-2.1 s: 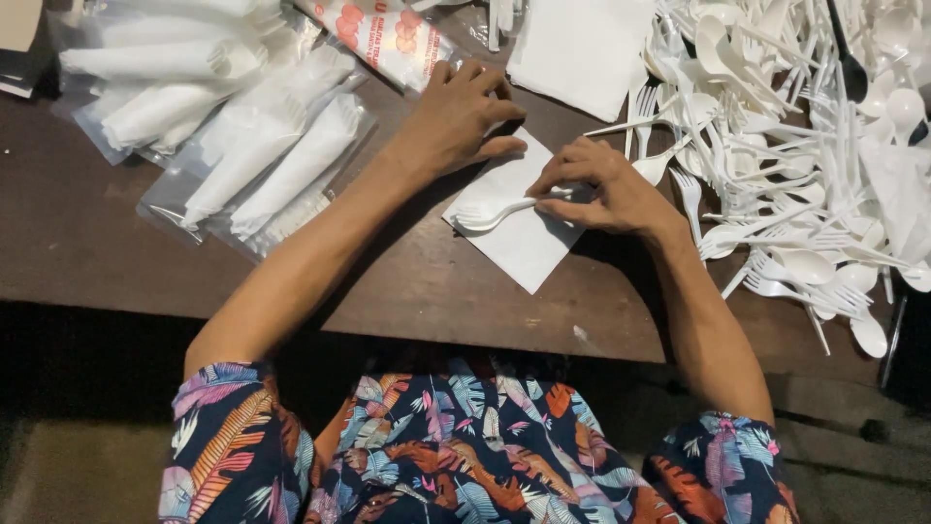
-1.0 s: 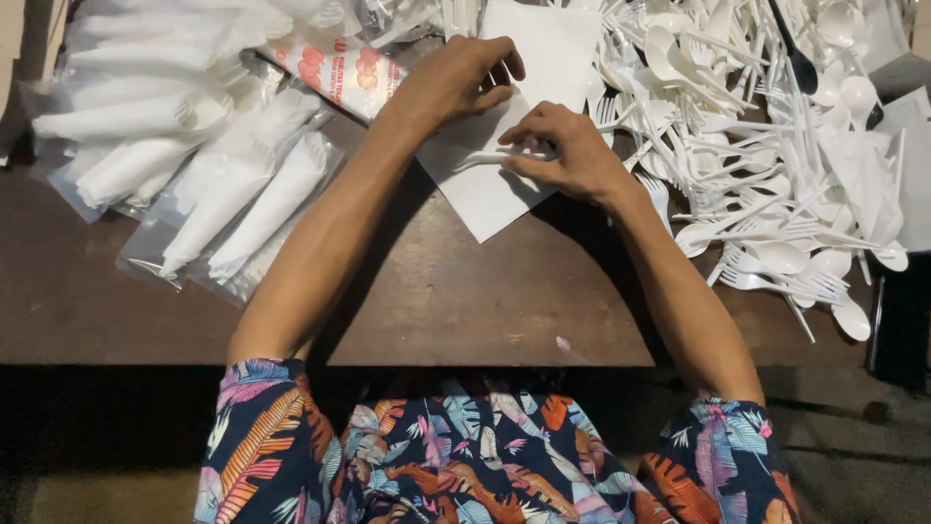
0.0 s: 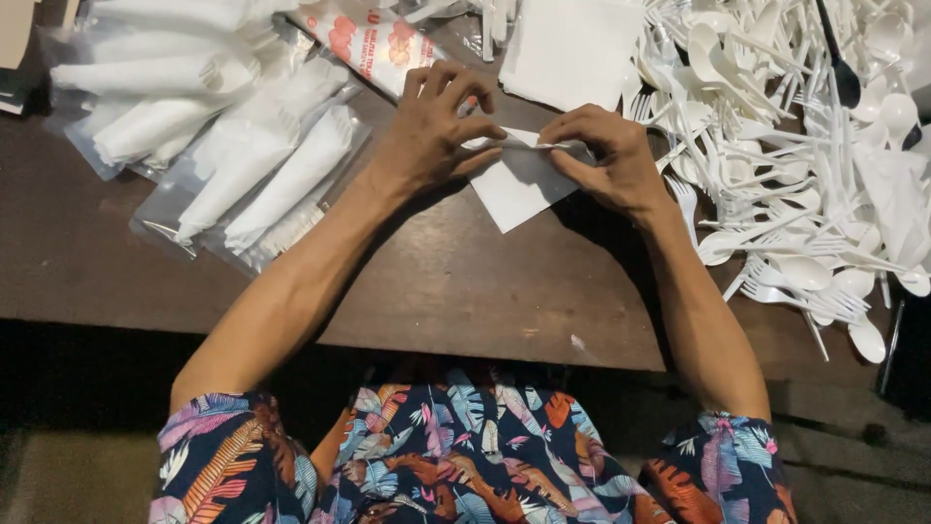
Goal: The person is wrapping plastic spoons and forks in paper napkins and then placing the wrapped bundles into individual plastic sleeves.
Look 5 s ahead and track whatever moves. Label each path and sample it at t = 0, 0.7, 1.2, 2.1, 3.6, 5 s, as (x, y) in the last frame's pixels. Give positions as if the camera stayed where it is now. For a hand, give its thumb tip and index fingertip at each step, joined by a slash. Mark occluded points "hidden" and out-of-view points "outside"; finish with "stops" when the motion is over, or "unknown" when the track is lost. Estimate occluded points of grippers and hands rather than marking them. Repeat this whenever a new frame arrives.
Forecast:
white plastic spoon and fork pair: (560, 135) (2, 1) (243, 51) (559, 117) (535, 118) (541, 103)
white paper napkin: (519, 175) (516, 178) (528, 172) (531, 126) (524, 141) (541, 125)
left hand: (508, 156)/(496, 134) (498, 171)/(503, 153) (503, 173)/(501, 158) (500, 113)/(528, 72) (531, 165)/(519, 141) (529, 165)/(531, 175)
right hand: (548, 153)/(542, 141) (536, 191)/(534, 175) (535, 152)/(536, 143) (572, 146)/(581, 137) (554, 154)/(552, 147) (546, 151)/(545, 143)

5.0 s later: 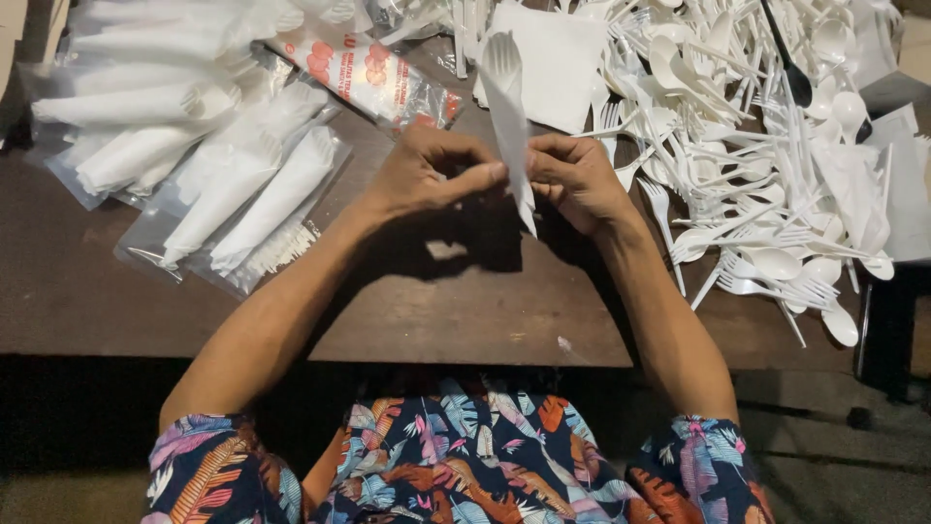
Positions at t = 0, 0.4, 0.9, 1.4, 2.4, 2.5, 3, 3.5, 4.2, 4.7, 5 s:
white plastic spoon and fork pair: (511, 114) (499, 117) (485, 126) (480, 128) (478, 127) (477, 127) (485, 140) (488, 140) (477, 134) (494, 127) (494, 131)
white paper napkin: (512, 134) (477, 157) (502, 159) (504, 156) (497, 153) (497, 153) (489, 166) (493, 167) (481, 162) (497, 157) (497, 158)
left hand: (502, 171)/(504, 181) (466, 160)/(467, 162) (496, 149)/(495, 141) (512, 131)/(487, 159) (497, 137)/(493, 115) (494, 135)/(490, 120) (506, 143)/(490, 114) (506, 145)/(492, 112) (498, 137)/(482, 118) (486, 139)/(489, 115) (493, 148)/(493, 122)
right hand: (519, 158)/(519, 152) (513, 169)/(511, 160) (497, 181)/(498, 171) (492, 179)/(494, 171) (560, 115)/(533, 107) (531, 130)/(538, 110) (498, 152)/(497, 141) (497, 158)/(481, 151) (478, 174)/(478, 159) (490, 173)/(490, 165) (490, 175)/(495, 155)

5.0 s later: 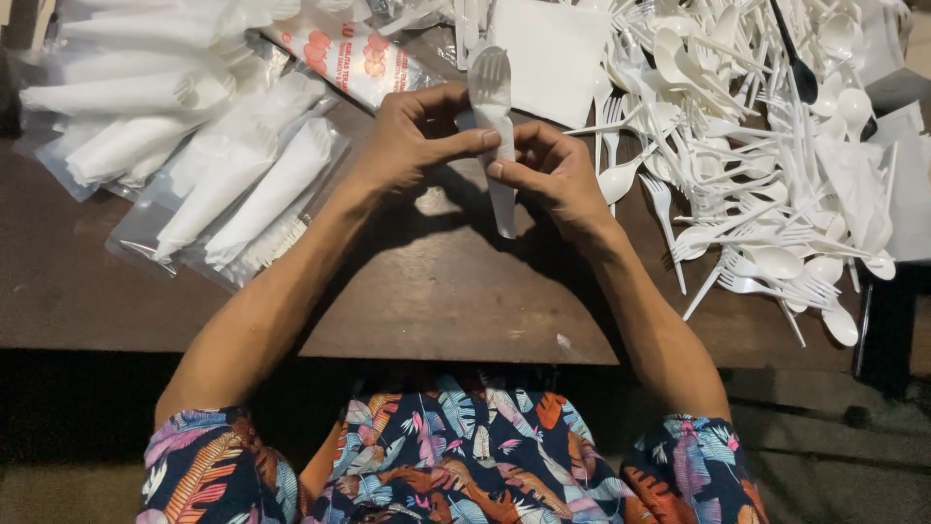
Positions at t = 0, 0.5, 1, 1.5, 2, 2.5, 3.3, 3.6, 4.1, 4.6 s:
white plastic spoon and fork pair: (496, 124) (497, 179) (504, 173) (507, 153) (521, 127) (516, 145) (543, 139) (557, 168) (549, 188) (509, 201)
white paper napkin: (499, 151) (488, 205) (491, 195) (496, 173) (502, 142) (508, 148) (519, 139) (530, 170) (530, 188) (498, 194)
red-printed pack of plastic sleeves: (354, 61) (354, 61) (354, 61) (354, 61) (354, 61) (354, 61) (354, 61) (354, 61) (354, 61) (337, 51)
left hand: (495, 141)/(495, 114) (503, 189)/(506, 155) (493, 164)/(497, 128) (510, 149)/(506, 122) (475, 118)/(491, 89) (507, 166)/(523, 135) (465, 147)/(472, 126) (489, 162)/(489, 125) (508, 202)/(504, 199) (452, 97)/(434, 94)
right hand: (491, 169)/(496, 149) (515, 146)/(518, 138) (529, 147)/(529, 145) (534, 126)/(537, 123) (558, 109)/(563, 105) (544, 141)/(545, 96) (555, 134)/(564, 118) (566, 161)/(570, 148) (552, 186)/(554, 176) (555, 134)/(559, 116)

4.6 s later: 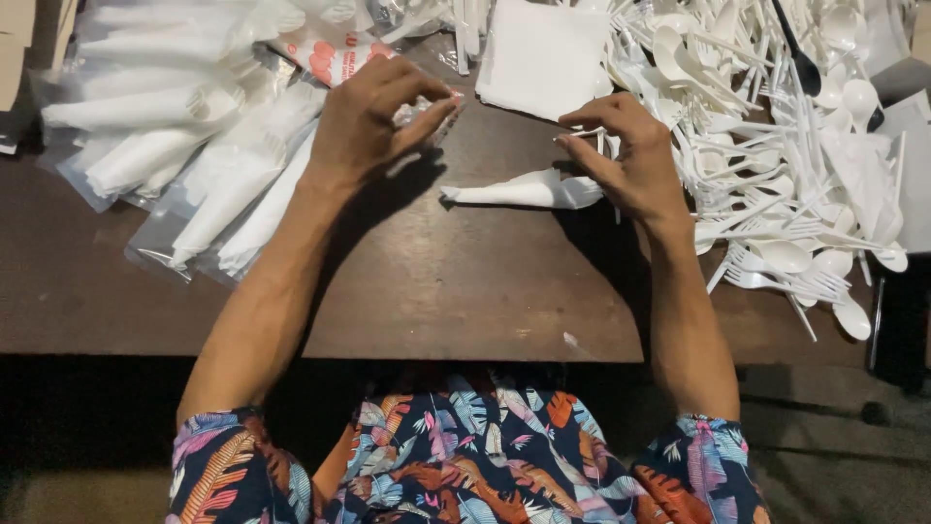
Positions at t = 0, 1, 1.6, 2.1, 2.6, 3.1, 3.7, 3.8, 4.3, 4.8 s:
red-printed pack of plastic sleeves: (346, 64) (316, 49) (321, 56) (317, 59) (359, 73) (362, 73) (389, 101) stops
clear plastic sleeve: hidden hidden hidden hidden hidden (425, 55) (489, 105) (490, 86) (476, 73) (444, 69)
left hand: (457, 105)/(440, 103) (400, 61)/(388, 76) (400, 59)/(389, 69) (398, 61)/(384, 70) (352, 81)/(361, 63) (357, 81)/(364, 67) (529, 74)/outside (518, 16)/outside (540, 30)/outside (461, 30)/(468, 7)
right hand: (560, 139)/(563, 121) (414, 100)/(416, 90) (403, 93)/(412, 81) (404, 81)/(405, 77) (403, 95)/(417, 95) (450, 21)/outside outside outside (571, 11)/outside (565, 75)/(562, 66)

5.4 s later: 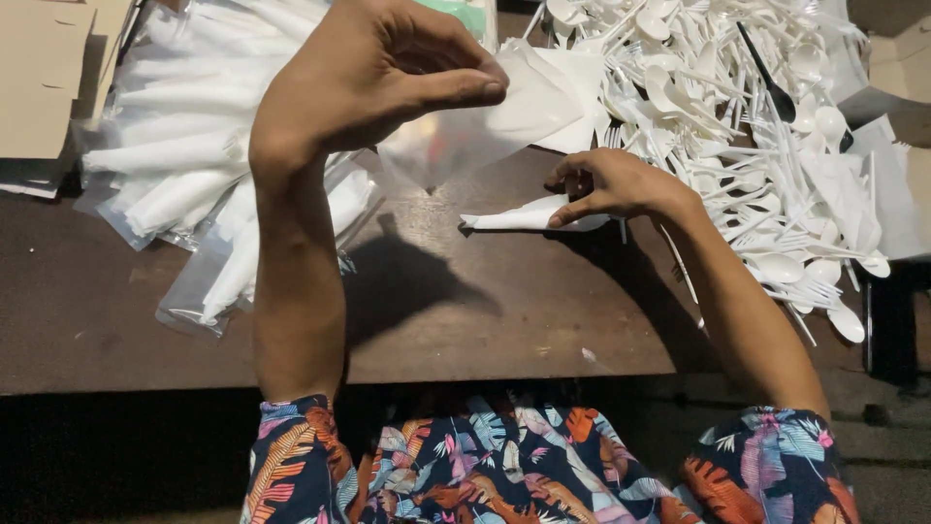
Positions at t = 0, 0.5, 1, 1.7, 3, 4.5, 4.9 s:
white plastic spoon and fork pair: (544, 218) (543, 220) (545, 224) (683, 132) (673, 146) (606, 68) (578, 94)
white paper napkin: (527, 217) (524, 219) (526, 223) (656, 116) (636, 142) (578, 81) (551, 109)
clear plastic sleeve: (477, 124) (478, 124) (478, 124) (459, 143) (469, 155) (490, 147) (507, 133)
left hand: (505, 94)/(501, 92) (507, 99)/(506, 97) (507, 102)/(505, 97) (503, 113)/(497, 108) (518, 129)/(513, 121) (548, 111)/(541, 94) (550, 93)/(542, 65)
right hand: (556, 228)/(550, 188) (553, 228)/(556, 217) (557, 229)/(556, 213) (699, 150)/(696, 123) (699, 158)/(677, 127) (665, 30)/outside (628, 43)/(641, 23)

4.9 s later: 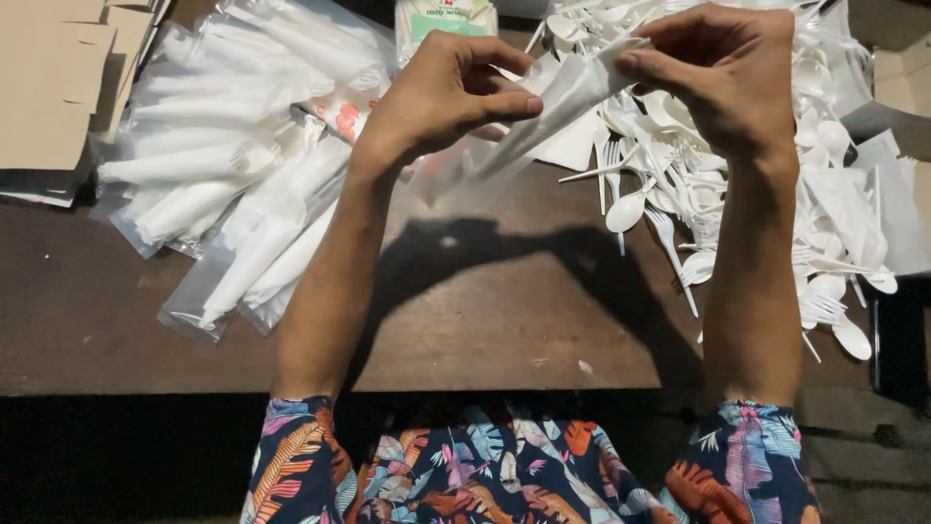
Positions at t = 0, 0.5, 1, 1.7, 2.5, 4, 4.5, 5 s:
white plastic spoon and fork pair: (553, 105) (514, 143) (510, 145) (481, 207) (466, 238) (481, 223) stops
white paper napkin: (538, 119) (499, 154) (493, 158) (466, 216) (449, 243) (464, 234) stops
clear plastic sleeve: (502, 143) (500, 148) (493, 155) (476, 210) (462, 234) (475, 222) stops
paper-wrapped toothpick: hidden hidden hidden hidden hidden (559, 145) (542, 163) (546, 162)
left hand: (542, 105)/(535, 78) (556, 97)/(553, 75) (552, 92)/(551, 78) (514, 198)/(503, 186) (488, 235)/(482, 229) (497, 221)/(482, 218) (503, 224)/(491, 218) (499, 222)/(481, 217)
right hand: (619, 57)/(632, 37) (573, 96)/(583, 79) (574, 94)/(580, 97) (550, 170)/(553, 165) (474, 130)/(465, 119) (582, 149)/(581, 138) (566, 164)/(571, 151) (582, 150)/(579, 149)

